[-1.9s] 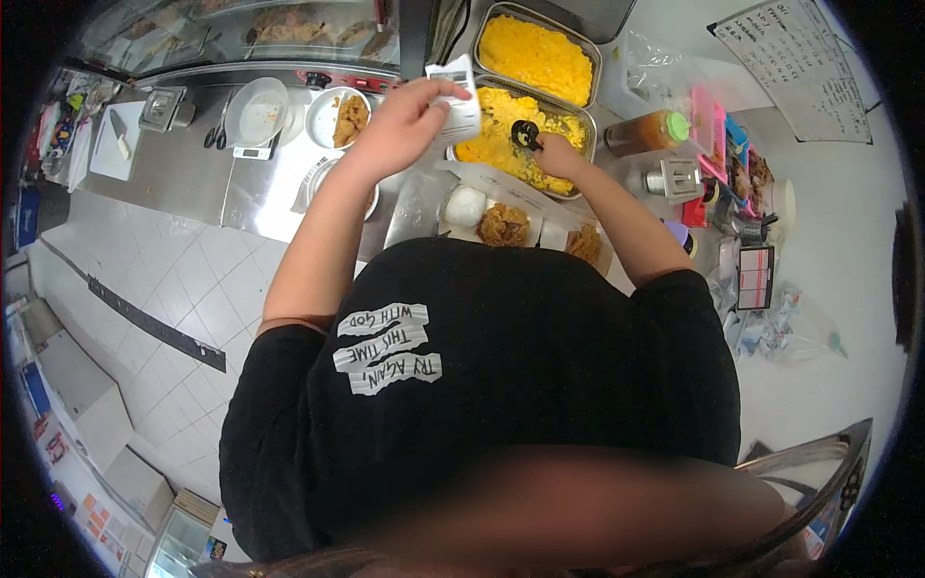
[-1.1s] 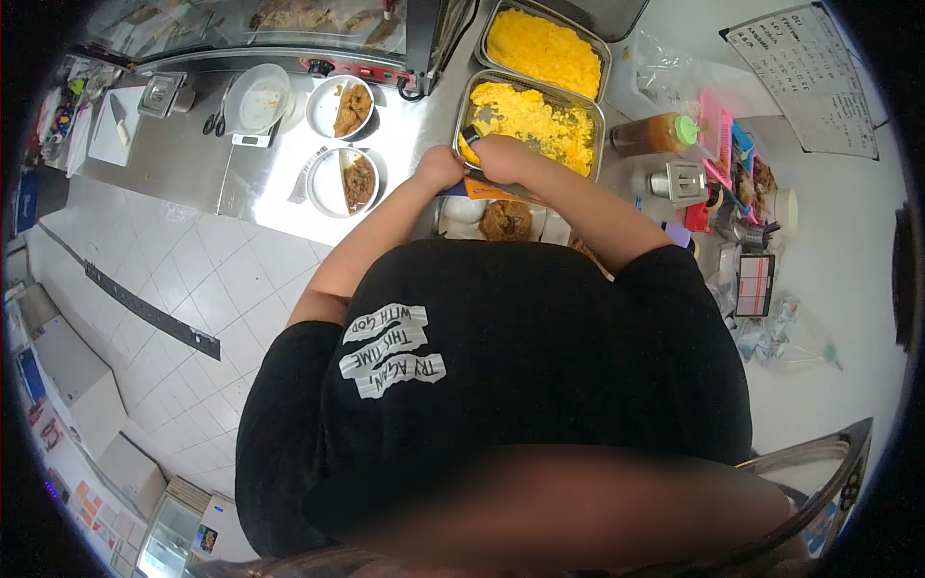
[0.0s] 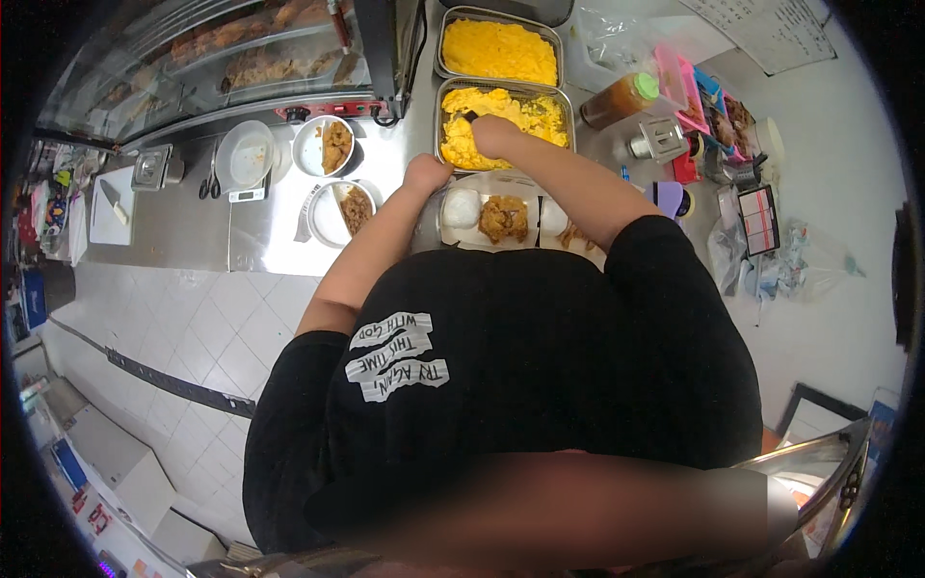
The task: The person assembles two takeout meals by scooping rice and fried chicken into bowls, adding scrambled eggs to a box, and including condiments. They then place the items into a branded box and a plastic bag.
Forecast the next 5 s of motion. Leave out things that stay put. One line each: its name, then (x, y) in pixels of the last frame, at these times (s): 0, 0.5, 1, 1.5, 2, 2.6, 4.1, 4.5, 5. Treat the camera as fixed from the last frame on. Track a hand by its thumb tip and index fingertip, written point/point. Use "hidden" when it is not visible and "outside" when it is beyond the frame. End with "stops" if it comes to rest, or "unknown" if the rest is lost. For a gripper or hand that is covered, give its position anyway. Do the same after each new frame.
black serving scoop: (470, 117) (470, 121) (544, 93) (619, 197) (590, 238) (468, 131) (466, 148) (494, 120) (514, 212)
left hand: (451, 168)/(439, 175) (455, 171)/(444, 177) (443, 164)/(434, 170) (434, 161)/(430, 171) (439, 163)/(436, 173) (449, 167)/(443, 176) (459, 171)/(457, 179) (442, 161)/(439, 164) (383, 191)/(388, 180)
right hand: (486, 141)/(487, 141) (472, 119)/(463, 123) (568, 113)/(558, 113) (633, 219)/(624, 217) (597, 268)/(601, 253) (488, 152)/(489, 151) (472, 148)/(469, 156) (508, 125)/(497, 129) (539, 234)/(530, 228)

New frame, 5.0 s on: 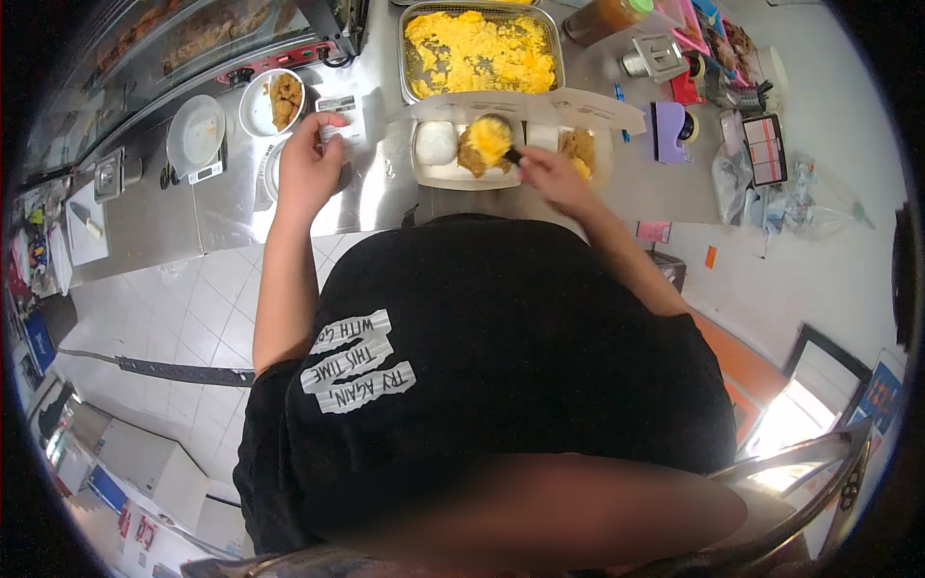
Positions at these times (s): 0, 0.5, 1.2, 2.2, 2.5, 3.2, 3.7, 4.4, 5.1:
white order receipt: (341, 124) (323, 129) (431, 78) (578, 27) (571, 38) (508, 138) (377, 306) (607, 162) (689, 116)
black serving scoop: (494, 139) (470, 143) (496, 52) stops
small green condiment packet: hidden hidden hidden hidden hidden outside (546, 115) (579, 160) (579, 160)
small green condiment packet: hidden hidden hidden hidden hidden outside (493, 153) stops
left hand: (338, 139)/(341, 125) (321, 144)/(325, 126) (418, 92)/(425, 57) (600, 47)/(539, 19) (599, 58)/(528, 27) (513, 171)/(459, 111) (371, 363)/(333, 288) (594, 196)/(594, 139) (693, 135)/(686, 108)
right hand: (524, 162)/(514, 156) (499, 176)/(491, 158) (658, 35)/(661, 41) outside outside outside (533, 123)/(526, 118) (717, 155)/(694, 152) (705, 58)/(710, 57)

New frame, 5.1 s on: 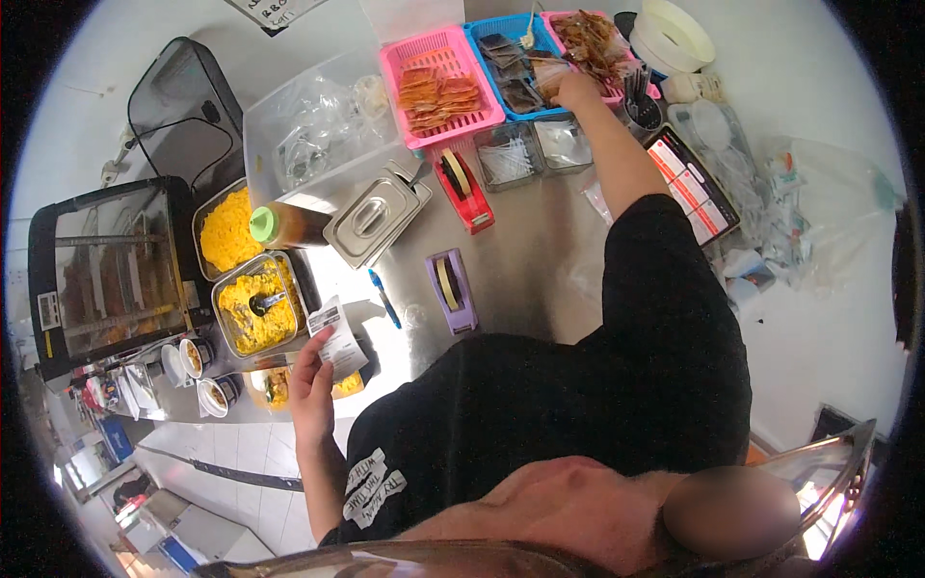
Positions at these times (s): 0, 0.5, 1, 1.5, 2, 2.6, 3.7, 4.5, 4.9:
white order receipt: (337, 337) (345, 348) (384, 362) (403, 381) (416, 369) (410, 353) stops
blue ballpoint pen: (384, 298) (384, 298) (384, 298) (384, 298) (384, 298) (384, 298) (410, 327) (445, 368) (446, 371)
brown sauce packets: hidden hidden (584, 80) (585, 72) (585, 67) (456, 276) (341, 349) stops
left hand: (331, 366)/(328, 331) (340, 375)/(337, 342) (386, 374)/(386, 348) (409, 392)/(409, 371) (424, 380)/(425, 359) (420, 356)/(421, 337) (421, 359)/(413, 331) stops
right hand: (555, 99)/(567, 90) (575, 82)/(576, 82) (589, 61)/(578, 63) (557, 87)/(570, 76) (575, 84)/(586, 83) (455, 251)/(457, 251) (416, 310)/(427, 311) (429, 349)/(437, 346) (432, 349)/(439, 347)

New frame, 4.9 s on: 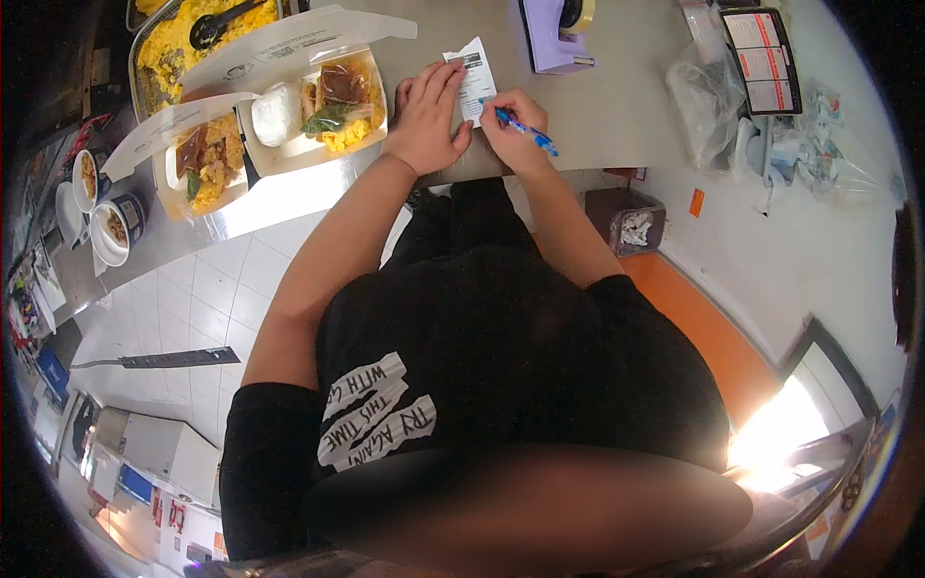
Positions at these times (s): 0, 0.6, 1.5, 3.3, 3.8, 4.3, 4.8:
white order receipt: (473, 81) (472, 84) hidden (481, 51) stops
orange Mang Katsu takeout box: (318, 111) (318, 111) (396, 126) (404, 123) (391, 111) (377, 98) (379, 85)
blue ballpoint pen: (523, 129) (520, 100) (484, 50) stops
left hand: (464, 125)/(462, 71) (464, 125)/(462, 70) (340, 74)/(323, 57) (394, 176)/(399, 111) (375, 153)/(387, 104) (398, 142)/(361, 97) (398, 130)/(357, 91)
right hand: (480, 108)/(492, 106) (485, 105)/(503, 84) (471, 104)/(486, 94) (438, 161)/(406, 110) (429, 139)/(394, 114) (566, 33)/(556, 34) (528, 71)/(522, 72)

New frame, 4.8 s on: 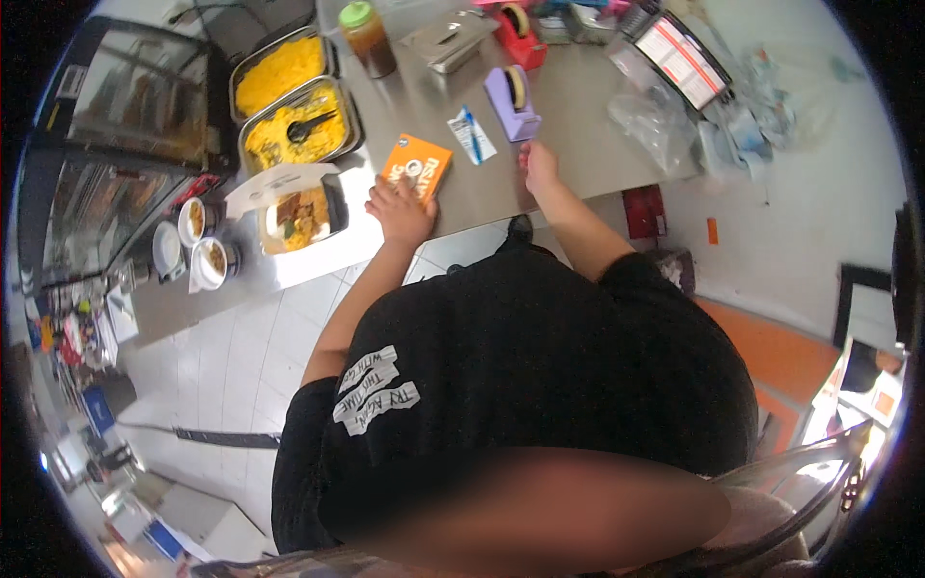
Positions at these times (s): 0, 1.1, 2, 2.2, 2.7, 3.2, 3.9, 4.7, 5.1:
orange Mang Katsu takeout box: (415, 171) (440, 182) hidden hidden (413, 214) stops
orange Mang Katsu takeout box: (296, 217) (319, 210) (348, 206) (367, 197) (366, 194) (365, 199) (358, 201) (364, 197) (366, 186)
left hand: (432, 201)/(401, 175) (279, 228)/(276, 234) (298, 187)/(294, 178) (333, 209)/(315, 206) (323, 201)/(323, 225) (329, 199)/(336, 209) (349, 214)/(332, 182) (370, 235)/(360, 191) (376, 223)/(355, 187)
right hand: (518, 149)/(515, 151) (454, 165)/(465, 167) (398, 135)/(408, 123) (395, 169)/(419, 166) (394, 166)/(415, 174) (399, 176)/(409, 156) (386, 196)/(376, 162) (477, 138)/(476, 124) (540, 114)/(531, 117)

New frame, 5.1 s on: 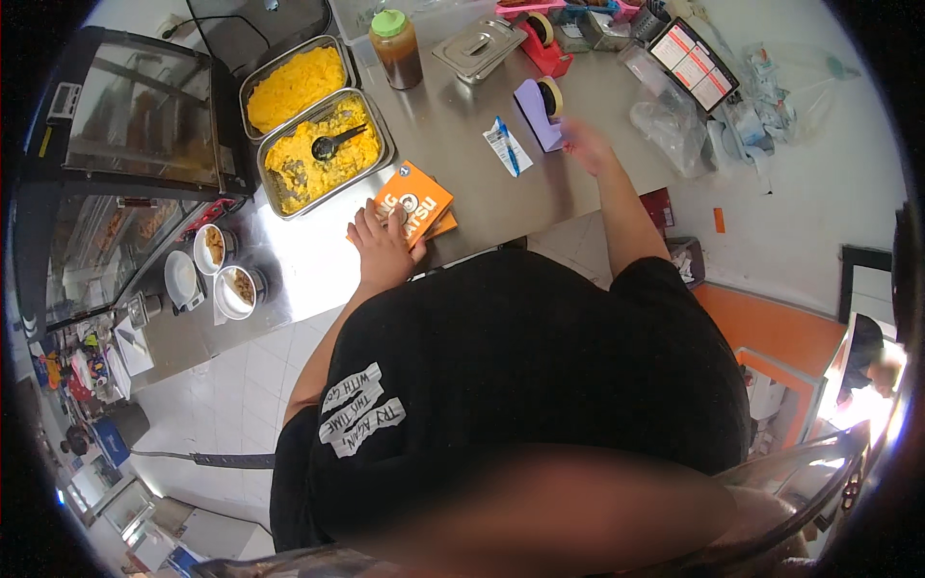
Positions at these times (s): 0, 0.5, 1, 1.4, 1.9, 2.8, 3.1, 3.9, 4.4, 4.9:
white order receipt: (507, 147) (507, 147) (507, 147) (507, 147) (507, 158) (403, 248) (406, 239) (414, 222) stops
clear plastic takeout bag: (669, 130) (669, 130) (669, 130) (669, 130) (669, 130) hidden hidden (682, 138) (682, 110) (660, 125)
left hand: (421, 240)/(397, 204) (430, 227)/(397, 196) (419, 243)/(400, 198) (456, 182)/(450, 153) (493, 153)/(475, 142) (405, 240)/(388, 209) (408, 246)/(393, 239) (348, 215)/(332, 208) (604, 115)/(585, 91) (627, 134)/(643, 99)
right hand: (569, 123)/(560, 126) (461, 207)/(457, 217) (456, 199)/(468, 193) (564, 125)/(561, 133) (563, 156)/(560, 161) (400, 228)/(412, 236) (411, 226)/(426, 211) (637, 140)/(645, 134) (697, 106)/(670, 97) (646, 109)/(635, 105)

